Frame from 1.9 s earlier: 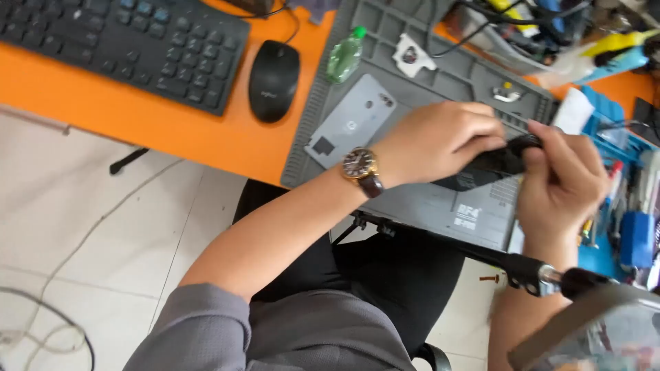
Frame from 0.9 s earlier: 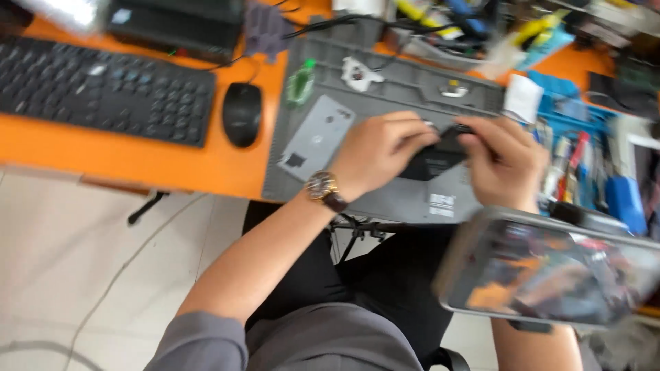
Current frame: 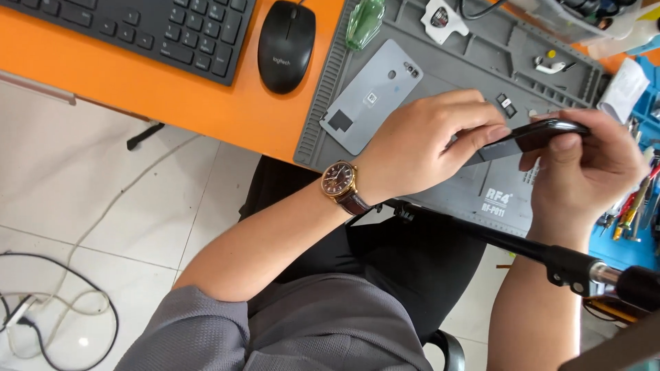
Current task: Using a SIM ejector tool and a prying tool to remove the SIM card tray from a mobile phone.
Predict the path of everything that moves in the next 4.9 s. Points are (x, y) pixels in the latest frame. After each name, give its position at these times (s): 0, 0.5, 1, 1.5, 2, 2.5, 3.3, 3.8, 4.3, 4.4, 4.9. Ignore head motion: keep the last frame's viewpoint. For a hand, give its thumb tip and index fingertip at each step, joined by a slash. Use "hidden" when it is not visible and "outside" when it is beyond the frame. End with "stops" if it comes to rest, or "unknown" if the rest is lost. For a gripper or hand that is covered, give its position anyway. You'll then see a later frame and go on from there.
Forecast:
black smartphone with blue frame: (521, 140) (538, 136) (536, 140) (502, 137) (506, 131) (504, 136) (501, 144) (504, 142) (506, 142) stops
left hand: (497, 131)/(497, 140) (510, 130)/(487, 145) (514, 130)/(483, 134) (480, 114)/(446, 124) (473, 120)/(455, 130) (456, 124)/(459, 134) (467, 129)/(484, 131) (461, 122)/(471, 130) (482, 123)/(476, 130) (502, 132)/(462, 141) (455, 156)/(469, 127)
right hand: (562, 137)/(557, 116) (576, 140)/(574, 123) (576, 144)/(575, 126) (549, 131)/(553, 114) (546, 125)/(549, 111) (541, 131)/(547, 118) (542, 143)/(544, 125) (540, 137)/(542, 121) (543, 137)/(543, 125) (540, 142)/(542, 129) (597, 148)/(566, 135)

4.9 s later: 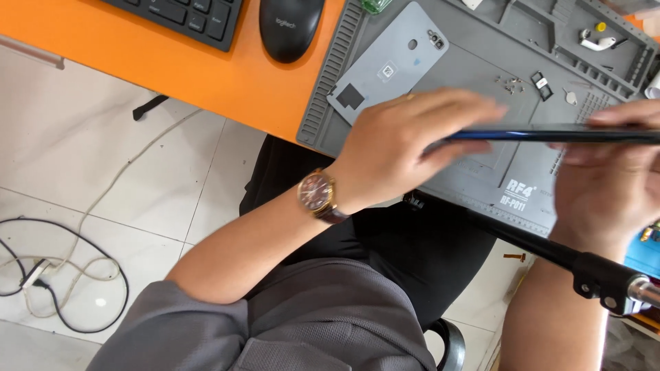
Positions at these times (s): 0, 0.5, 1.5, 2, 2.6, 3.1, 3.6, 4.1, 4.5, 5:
black smartphone with blue frame: (547, 135) (497, 138) (489, 141) (493, 147) (519, 110) (564, 68) (549, 107) (544, 103) (539, 104) (536, 109)
left hand: (480, 145)/(502, 113) (427, 130)/(451, 124) (425, 117)/(466, 122) (433, 148)/(459, 146) (475, 47)/(510, 94) (616, 67)/outside (595, 120)/(606, 44) (585, 122)/(596, 42) (577, 124)/(589, 47) (578, 128)/(591, 51)
right hand: (652, 144)/(613, 126) (557, 139)/(569, 138) (540, 156)/(586, 111) (544, 143)/(589, 157) (564, 141)/(563, 135) (522, 159)/(560, 133) (507, 151)/(496, 165) (488, 159)/(503, 168) (493, 162)/(500, 169) (481, 166)/(491, 174)

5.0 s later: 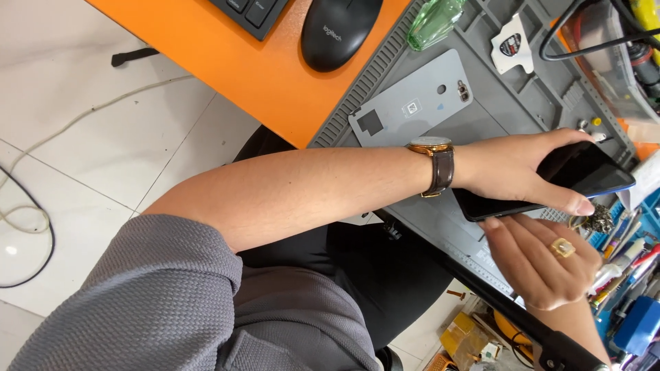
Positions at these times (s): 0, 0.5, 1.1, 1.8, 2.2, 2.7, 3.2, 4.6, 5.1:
black smartphone with blue frame: (547, 179) (545, 185) (545, 186) (547, 188) (546, 186) (546, 185) (545, 185) (595, 144) (597, 178)
left hand: (584, 210)/(599, 140) (581, 214)/(599, 148) (582, 216)/(601, 154) (584, 217)/(598, 152) (584, 217)/(596, 152) (581, 214)/(602, 155) (579, 218)/(601, 152) (608, 188)/(655, 79) (565, 216)/outside
right hand: (484, 218)/(491, 229) (493, 220)/(496, 226) (499, 222)/(500, 223) (494, 223)/(495, 229) (490, 223)/(495, 230) (485, 218)/(492, 226) (493, 224)/(499, 228) (545, 223)/(542, 205) (522, 201)/(528, 210)

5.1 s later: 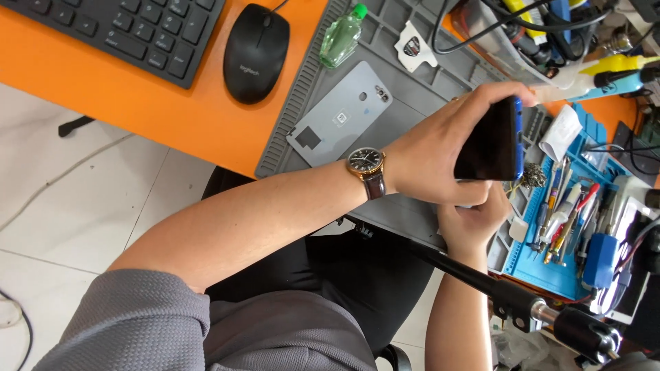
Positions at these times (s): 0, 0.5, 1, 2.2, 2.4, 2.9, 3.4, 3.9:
black smartphone with blue frame: (490, 144) (476, 109) (464, 84) (421, 189) (443, 192) (451, 191) (446, 187) (443, 186)
thin flat metal prying card: (518, 229) (518, 229) (518, 229) hidden hidden (485, 201) (477, 201) (472, 200)
left hand: (479, 181)/(528, 102) (505, 131)/(483, 56) (474, 50)/outside (403, 162)/(431, 170) (413, 187)/(420, 178) (419, 187)/(434, 182) (403, 183)/(429, 179) (410, 184)/(425, 180)
right hand: (454, 177)/(461, 184) (442, 184)/(467, 162) (535, 158)/(526, 148) (541, 233)/(539, 238) (542, 215)/(538, 220) (490, 188)/(497, 199) (480, 198)/(484, 204) (473, 197)/(481, 201)

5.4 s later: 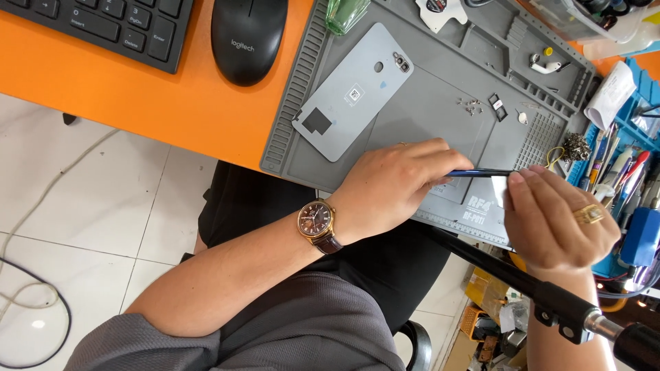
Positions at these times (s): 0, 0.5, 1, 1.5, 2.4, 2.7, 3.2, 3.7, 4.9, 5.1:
black smartphone with blue frame: (478, 173) (475, 181) (467, 175) (466, 175) (479, 177) (484, 175) (539, 178) (537, 177) (591, 189) (610, 202)
thin flat metal prying card: (500, 190) (498, 191) (474, 194) (481, 181) (490, 180) (509, 182) (554, 162) (585, 189) (590, 184) (597, 194)
left hand: (441, 176)/(463, 173) (424, 178)/(463, 179) (442, 176)/(463, 177) (444, 179)/(461, 174) (443, 191)/(456, 184) (460, 193)/(463, 172) (550, 177)/(570, 153) (546, 199)/(566, 169) (602, 197)/(630, 188) (617, 209)/(636, 204)
right hand: (514, 169)/(508, 179) (509, 180)/(508, 193) (478, 179)/(482, 181) (476, 172)/(490, 176) (486, 179)/(497, 178) (486, 179)/(500, 178) (551, 162)/(560, 165) (577, 186)/(584, 183) (581, 182)/(590, 184) (590, 190)/(588, 191)

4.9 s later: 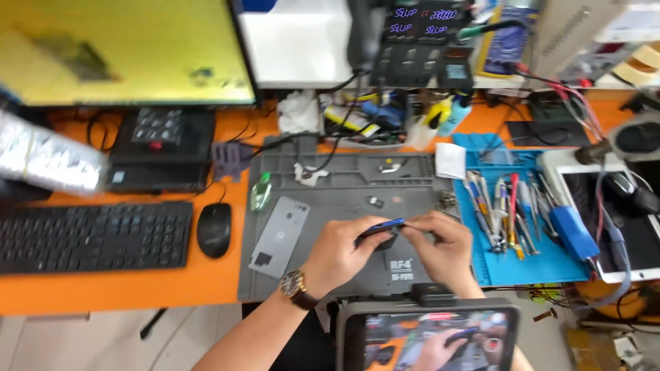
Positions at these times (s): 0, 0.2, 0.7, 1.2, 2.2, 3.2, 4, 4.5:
black smartphone with blue frame: (379, 231) (391, 234) (386, 222) (387, 216) (381, 217) (373, 224) (370, 232) (370, 229)
thin flat metal prying card: (406, 227) (416, 231) (432, 215) (409, 211) (386, 214) (380, 218) (376, 225) (372, 228)
left hand: (388, 233)/(397, 223) (398, 236)/(406, 230) (385, 227)/(381, 217) (386, 226)/(384, 211) (382, 224)/(377, 212) (377, 234)/(369, 223) (382, 242)/(366, 231) (380, 237)/(365, 233)
right hand: (402, 228)/(406, 227) (410, 230)/(411, 231) (442, 215)/(426, 213) (425, 205)/(414, 210) (405, 213)/(396, 212) (390, 217)/(389, 216) (385, 223)/(387, 223) (375, 226)/(376, 221)

